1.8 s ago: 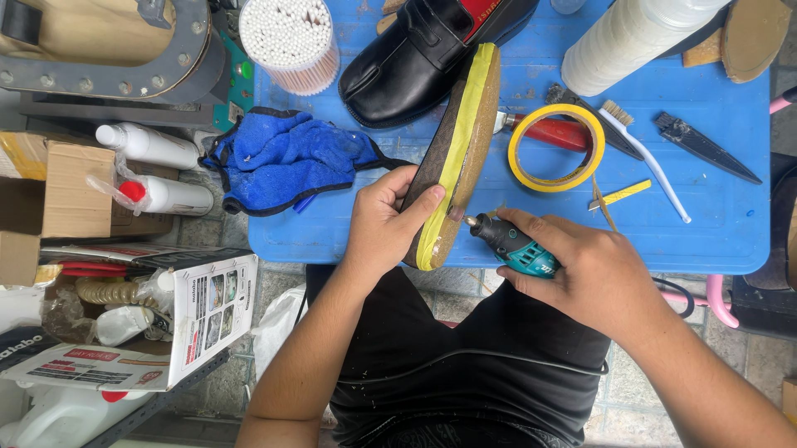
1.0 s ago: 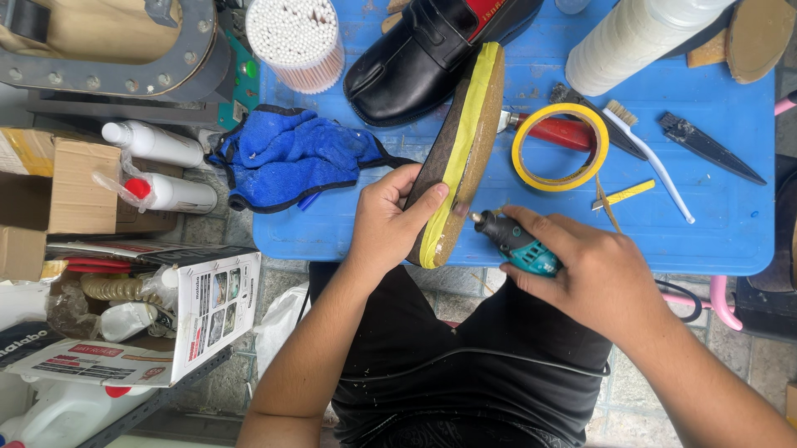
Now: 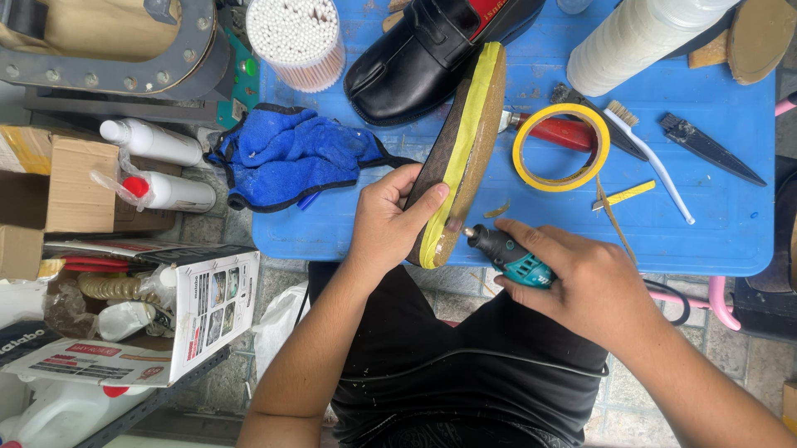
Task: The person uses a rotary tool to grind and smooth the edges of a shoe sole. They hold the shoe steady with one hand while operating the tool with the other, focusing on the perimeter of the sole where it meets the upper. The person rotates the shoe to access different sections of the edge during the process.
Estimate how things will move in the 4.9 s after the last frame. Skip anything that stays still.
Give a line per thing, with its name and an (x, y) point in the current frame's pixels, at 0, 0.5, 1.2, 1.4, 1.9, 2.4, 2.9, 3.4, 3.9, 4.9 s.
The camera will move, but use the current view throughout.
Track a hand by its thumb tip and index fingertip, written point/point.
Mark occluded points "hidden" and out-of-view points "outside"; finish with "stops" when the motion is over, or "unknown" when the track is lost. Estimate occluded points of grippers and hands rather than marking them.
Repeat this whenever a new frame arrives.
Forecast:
teal and black rotary tool: (518, 260) (526, 249) (520, 253) (517, 259) (516, 267) (516, 261) (514, 275) (514, 268) (556, 247) (562, 243)
left hand: (444, 189)/(444, 181) (443, 189)/(443, 179) (443, 189)/(443, 181) (443, 190)/(443, 178) (442, 189)/(443, 175) (443, 188)/(443, 176) (443, 188)/(444, 175) (444, 188)/(444, 178) (454, 239)/(431, 173) (448, 224)/(455, 189)
right hand: (502, 285)/(499, 223) (510, 275)/(511, 211) (505, 278)/(506, 212) (504, 283)/(501, 219) (502, 293)/(497, 229) (506, 288)/(500, 219) (499, 301)/(494, 237) (503, 289)/(497, 226) (529, 271)/(543, 202) (537, 275)/(548, 210)

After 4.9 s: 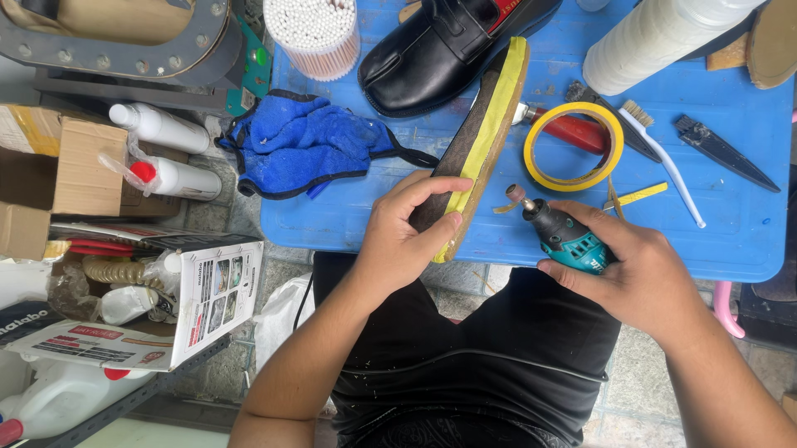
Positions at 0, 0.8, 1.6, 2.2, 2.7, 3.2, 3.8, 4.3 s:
brown shoe with yellow tape: (481, 149) (475, 133) (480, 126) (492, 123) (490, 123) (491, 122) (490, 124) (482, 125)
teal and black rotary tool: (572, 243) (588, 225) (579, 227) (567, 236) (550, 230) (546, 229) (543, 234) (573, 233)
left hand: (458, 219)/(467, 184) outside (456, 226)/(446, 193) (457, 214)/(462, 183) (454, 210)/(461, 180) (455, 212)/(464, 179) (455, 212)/(463, 179) (466, 189)/(467, 120)
right hand: (545, 274)/(559, 209) (563, 253)/(576, 194) (551, 258)/(563, 194) (546, 267)/(549, 194) (535, 261)/(537, 190) (528, 254)/(532, 186) (525, 257)/(529, 191) (546, 262)/(563, 190)

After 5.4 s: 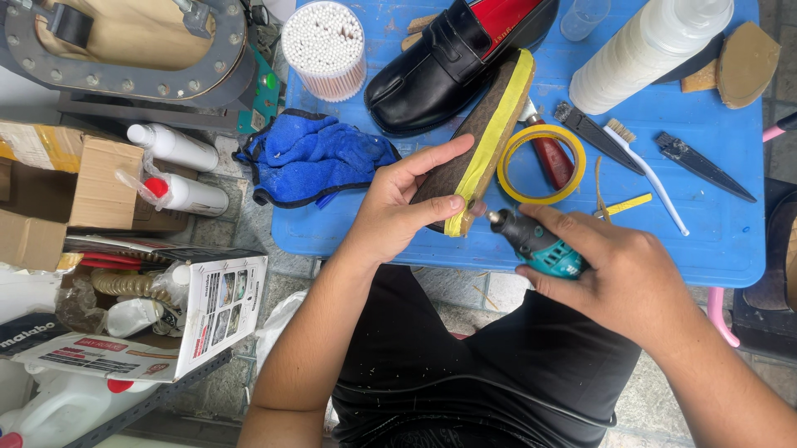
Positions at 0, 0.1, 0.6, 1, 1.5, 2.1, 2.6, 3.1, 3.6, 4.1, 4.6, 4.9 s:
teal and black rotary tool: (545, 249) (543, 249) (547, 245) (538, 254) (551, 240) (544, 243) (537, 252) (538, 256) (588, 239) (571, 239) (565, 241) (563, 244)
left hand: (461, 207)/(469, 142) (460, 207)/(468, 142) (462, 204)/(469, 141) (460, 205)/(468, 142) (458, 203)/(465, 140) (458, 201)/(466, 138) (459, 200)/(468, 140) (461, 197)/(468, 135) (468, 169)/(467, 129) (476, 181)/(476, 128) stops
right hand: (525, 278)/(530, 207) (524, 279)/(531, 209) (526, 273)/(533, 206) (521, 282)/(522, 214) (526, 266)/(537, 199) (521, 268)/(532, 200) (518, 279)/(522, 212) (525, 284)/(523, 216) (551, 263)/(583, 191) (535, 263)/(566, 190) (528, 265)/(557, 192) (527, 268)/(553, 194)

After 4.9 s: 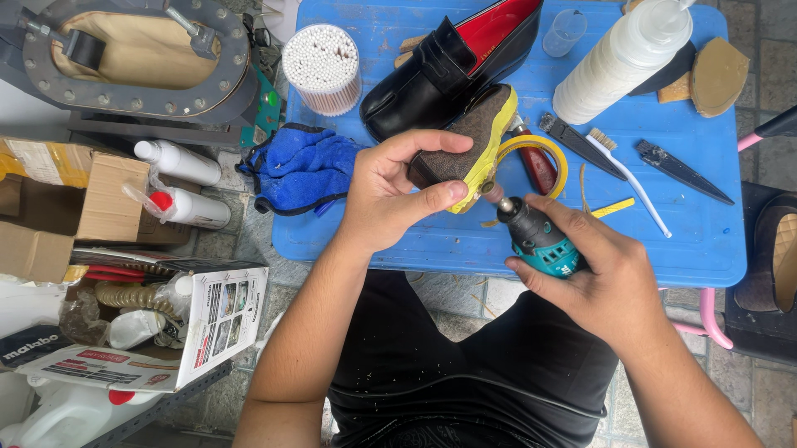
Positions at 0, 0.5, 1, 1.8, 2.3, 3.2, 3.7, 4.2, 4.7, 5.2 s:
teal and black rotary tool: (544, 245) (546, 240) (542, 245) (544, 240) (541, 243) (538, 249) (530, 254) (559, 243) stops
left hand: (460, 190)/(463, 143) (459, 190)/(461, 142) (457, 190)/(460, 143) (455, 191)/(457, 144) (456, 191)/(456, 142) (454, 190)/(457, 140) (452, 190)/(456, 143) (473, 184)/(471, 128) (480, 178)/(488, 126) (479, 178)/(490, 128)
right hand: (511, 269)/(533, 198) (515, 263)/(538, 192) (514, 267)/(533, 197) (511, 264)/(532, 194) (512, 265)/(535, 196) (512, 269)/(531, 199) (506, 275)/(520, 209) (524, 263)/(556, 192) stops

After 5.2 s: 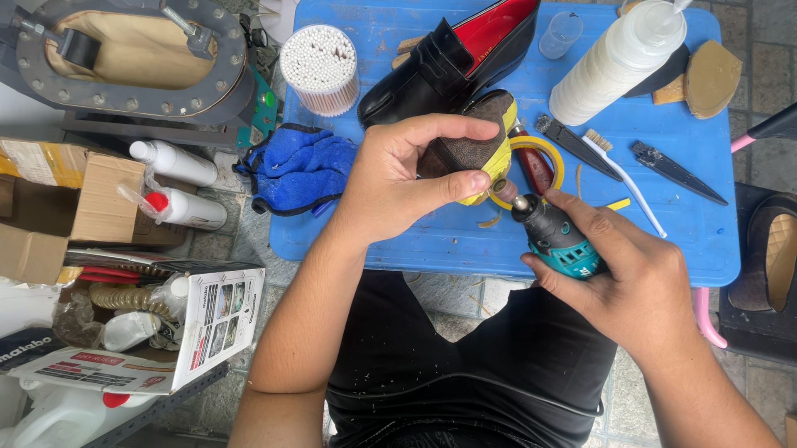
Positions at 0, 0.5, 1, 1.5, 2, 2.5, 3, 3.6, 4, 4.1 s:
teal and black rotary tool: (560, 244) (557, 244) (544, 252) (551, 235) (538, 246) (550, 240) (536, 250) (548, 241) (531, 253) (534, 256)
left hand: (481, 180)/(492, 131) (482, 178)/(490, 128) (479, 179)/(488, 132) (473, 176)/(481, 127) (472, 175)/(479, 127) (475, 175)/(483, 126) (471, 176)/(480, 130) (472, 177)/(480, 128) (469, 176)/(476, 129) (468, 174)/(472, 128)
right hand: (527, 264)/(554, 191) (526, 264)/(552, 193) (516, 270)/(537, 203) (517, 249)/(549, 183) (511, 263)/(533, 197) (520, 257)/(548, 190) (514, 268)/(531, 201) (515, 263)/(541, 194) (510, 270)/(530, 204) (512, 272)/(531, 207)

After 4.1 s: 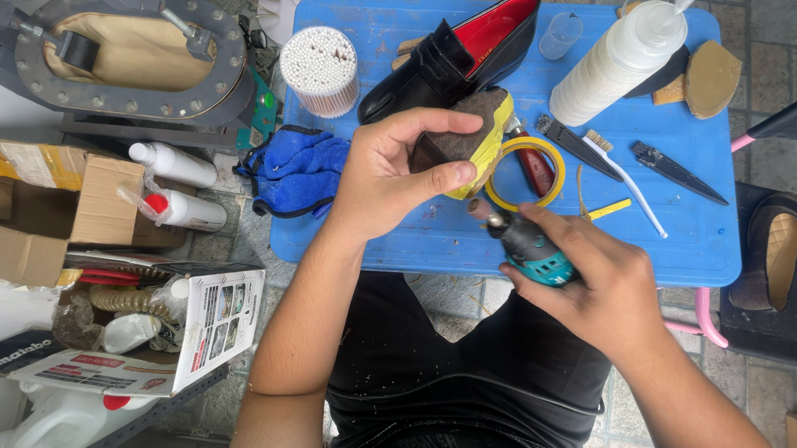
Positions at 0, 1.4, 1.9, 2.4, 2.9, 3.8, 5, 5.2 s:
brown shoe with yellow tape: (466, 143) (438, 285) (432, 282) stops
teal and black rotary tool: (534, 256) (551, 291) (533, 293) (528, 296) (528, 295) (541, 293) (531, 289) (531, 287)
left hand: (467, 174)/(471, 128) (472, 254)/(467, 222) (460, 250)/(456, 220) (460, 250)/(456, 221) (460, 249)/(456, 220) (464, 248)/(453, 228) (458, 241)/(453, 222) (458, 240)/(452, 223)
right hand: (512, 272)/(531, 208) (525, 315)/(531, 259) (512, 319)/(516, 263) (505, 322)/(509, 266) (505, 325)/(510, 266) (520, 319)/(524, 258) (511, 316)/(517, 255) (511, 315)/(517, 255)

